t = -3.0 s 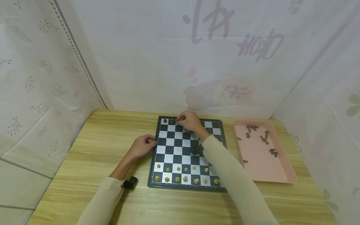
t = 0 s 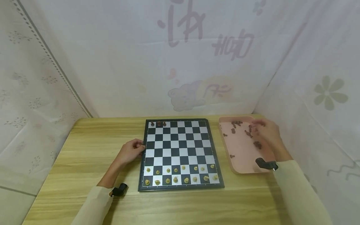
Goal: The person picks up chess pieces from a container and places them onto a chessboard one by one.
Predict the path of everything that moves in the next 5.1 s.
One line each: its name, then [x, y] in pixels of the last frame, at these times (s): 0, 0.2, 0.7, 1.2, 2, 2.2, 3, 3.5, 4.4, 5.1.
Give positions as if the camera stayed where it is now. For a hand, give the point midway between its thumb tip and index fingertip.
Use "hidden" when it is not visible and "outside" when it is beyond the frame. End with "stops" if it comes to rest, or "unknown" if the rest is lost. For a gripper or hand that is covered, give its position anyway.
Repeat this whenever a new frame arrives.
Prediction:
dark brown chess piece: [250, 128] [250, 128] [250, 128] [250, 126] [246, 125] [246, 126] [237, 124] [237, 124] [231, 118] [214, 115]
right hand: [262, 123] [260, 122] [260, 122] [258, 130] [252, 126] [253, 127] [247, 125] [246, 126] [236, 120] [219, 117]

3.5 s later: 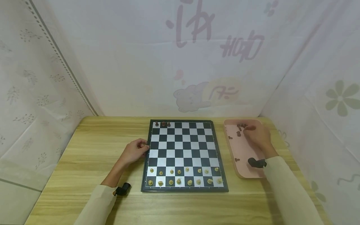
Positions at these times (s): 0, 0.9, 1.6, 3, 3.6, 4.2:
dark brown chess piece: [243, 127] [237, 120] [219, 117] [183, 120] [178, 122] [179, 124]
right hand: [252, 128] [242, 122] [225, 119] [188, 122] [184, 124] [187, 125]

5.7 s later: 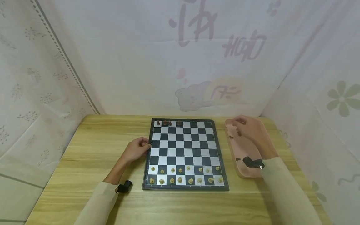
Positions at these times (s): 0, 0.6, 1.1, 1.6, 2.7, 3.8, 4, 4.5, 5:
dark brown chess piece: hidden [240, 126] [240, 126] [239, 126] [241, 127] [235, 120] [231, 118] [217, 115] [204, 116]
right hand: [238, 122] [254, 121] [251, 128] [248, 131] [248, 128] [239, 120] [236, 120] [224, 117] [209, 117]

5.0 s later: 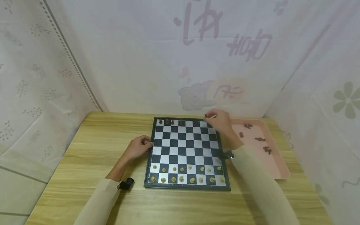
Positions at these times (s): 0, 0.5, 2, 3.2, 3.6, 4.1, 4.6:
dark brown chess piece: [206, 116] [196, 118] [190, 123] stops
right hand: [212, 117] [201, 120] [198, 123] [242, 123] [255, 125] [263, 125] [262, 126]

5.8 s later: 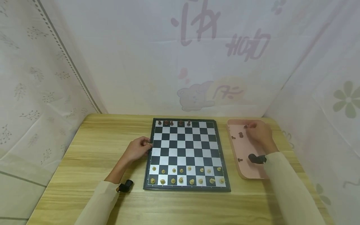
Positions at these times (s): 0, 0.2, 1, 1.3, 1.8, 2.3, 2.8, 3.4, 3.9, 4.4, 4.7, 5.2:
dark brown chess piece: [246, 127] [246, 127] [246, 129] [246, 128] [241, 124] [228, 117] [210, 119] [197, 123] stops
right hand: [255, 129] [255, 129] [253, 131] [253, 130] [248, 123] [235, 118] [217, 118] [205, 122] [203, 124] [210, 122] [220, 120] [244, 123]

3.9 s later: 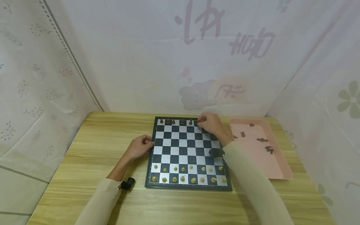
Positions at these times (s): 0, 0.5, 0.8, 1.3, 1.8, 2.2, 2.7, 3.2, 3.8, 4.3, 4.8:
dark brown chess piece: [243, 134] [243, 134] [243, 134] [243, 134] [243, 134] [243, 134] [243, 133] [242, 133] [242, 132] [241, 125] [230, 118]
right hand: [205, 123] [212, 121] [222, 119] [247, 122] [254, 131] [253, 133] [250, 134] [250, 135] [250, 133] [248, 125] [236, 120]

